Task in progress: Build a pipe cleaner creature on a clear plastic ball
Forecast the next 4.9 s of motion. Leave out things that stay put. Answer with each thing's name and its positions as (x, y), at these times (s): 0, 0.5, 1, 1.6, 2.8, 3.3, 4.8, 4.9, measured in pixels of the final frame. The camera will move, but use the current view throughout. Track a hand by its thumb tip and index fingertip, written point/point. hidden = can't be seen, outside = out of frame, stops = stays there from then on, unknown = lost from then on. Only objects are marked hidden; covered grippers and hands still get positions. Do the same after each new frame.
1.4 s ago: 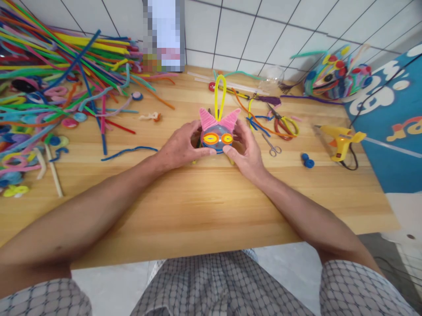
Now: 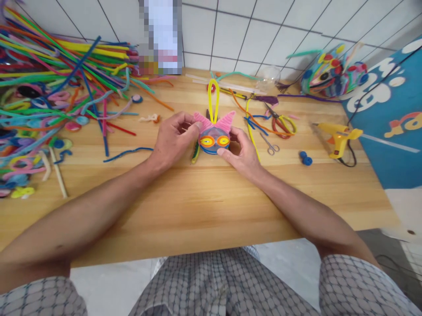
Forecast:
left hand: (204, 120)/(198, 128) (203, 118)/(196, 123) (204, 122)/(199, 126) (206, 121)/(199, 127) (214, 152)/(206, 129) (214, 152)/(207, 127) (220, 152)/(209, 127) (216, 147)/(208, 125)
right hand: (215, 151)/(221, 128) (213, 150)/(218, 128) (212, 149)/(216, 128) (213, 148)/(217, 128) (218, 147)/(222, 127) (218, 146)/(222, 128) (224, 143)/(223, 124) (224, 142)/(224, 124)

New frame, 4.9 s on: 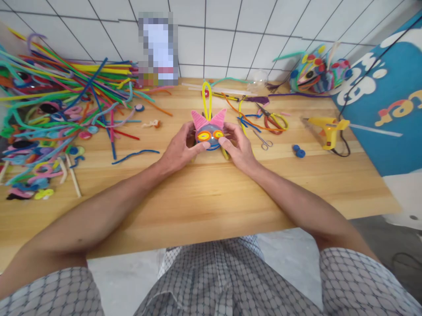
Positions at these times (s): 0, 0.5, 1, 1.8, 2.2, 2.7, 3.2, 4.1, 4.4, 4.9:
long red pipe cleaner: (115, 130) (115, 130) (115, 130) (118, 133) (70, 95) (18, 63) outside (152, 104) stops
light teal pipe cleaner: hidden hidden hidden hidden hidden hidden hidden hidden (133, 130) (112, 114)
left hand: (211, 144)/(203, 127) (194, 128)/(191, 119) (180, 144)/(181, 148) (130, 134)/(130, 135) (86, 75)/(76, 79) outside outside (171, 118)/(178, 110) (130, 125)/(137, 124) (129, 110)/(134, 110)
right hand: (218, 139)/(218, 124) (223, 133)/(224, 119) (205, 190)/(195, 179) (195, 193)/(192, 190) stops

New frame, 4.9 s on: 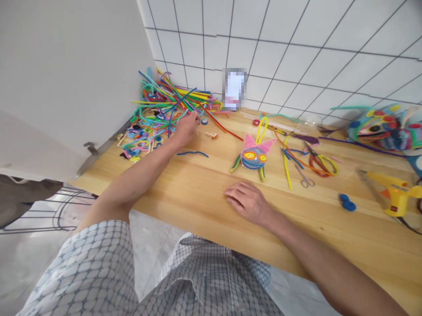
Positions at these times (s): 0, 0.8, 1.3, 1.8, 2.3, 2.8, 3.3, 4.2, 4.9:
long red pipe cleaner: (216, 121) (216, 121) (216, 121) (216, 121) (216, 121) (216, 121) (220, 123) (205, 118) (202, 121)
light teal pipe cleaner: (187, 122) (186, 82) (199, 106) (193, 121) (192, 120) (193, 120) hidden hidden hidden
left hand: (197, 122)/(200, 122) (191, 30)/(188, 40) (210, 91)/(214, 95) (209, 132)/(210, 134) (203, 130)/(210, 127) (202, 127)/(208, 126) (215, 125)/(221, 126) (197, 115)/(202, 110) (201, 108)/(205, 93)

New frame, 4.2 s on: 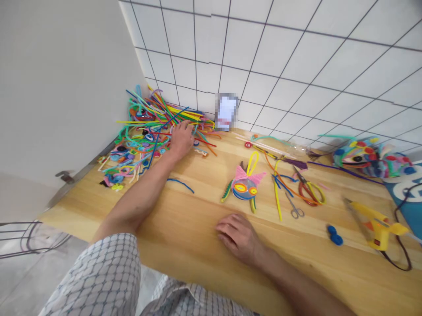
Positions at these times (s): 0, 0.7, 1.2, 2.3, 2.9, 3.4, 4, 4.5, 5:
left hand: (189, 135)/(194, 128) (193, 127)/(197, 112) (194, 128)/(195, 112) (192, 123)/(193, 115) (194, 124)/(195, 123) (194, 122)/(194, 118) (194, 124)/(194, 113) (192, 126)/(196, 115) (194, 123)/(196, 119)
right hand: (218, 232)/(215, 232) (219, 231)/(215, 231) (220, 232)/(216, 231) (220, 232)/(215, 231) (269, 269)/(216, 248) unknown

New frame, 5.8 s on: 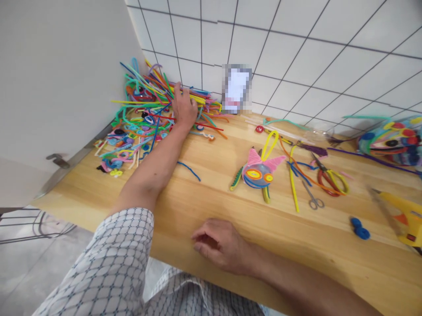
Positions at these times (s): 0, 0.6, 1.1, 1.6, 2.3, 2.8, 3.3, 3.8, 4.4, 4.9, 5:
left hand: (195, 98)/(191, 93) (195, 91)/(196, 87) (188, 100)/(191, 94) (196, 100)/(200, 100) (197, 102)/(200, 99) (199, 105)/(203, 104) (199, 107)/(202, 99) (200, 106)/(202, 98) (199, 106)/(197, 90) (201, 90)/(199, 99) (202, 93)/(199, 97)

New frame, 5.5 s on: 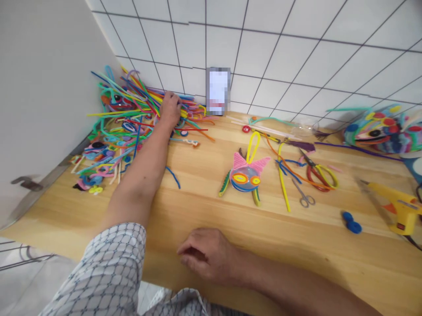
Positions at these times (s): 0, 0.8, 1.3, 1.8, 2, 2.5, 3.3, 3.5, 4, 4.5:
left hand: (184, 102)/(183, 103) (183, 103)/(186, 100) (185, 102)/(184, 104) (176, 99)/(179, 99) (177, 100)/(181, 100) (182, 101)/(182, 99) stops

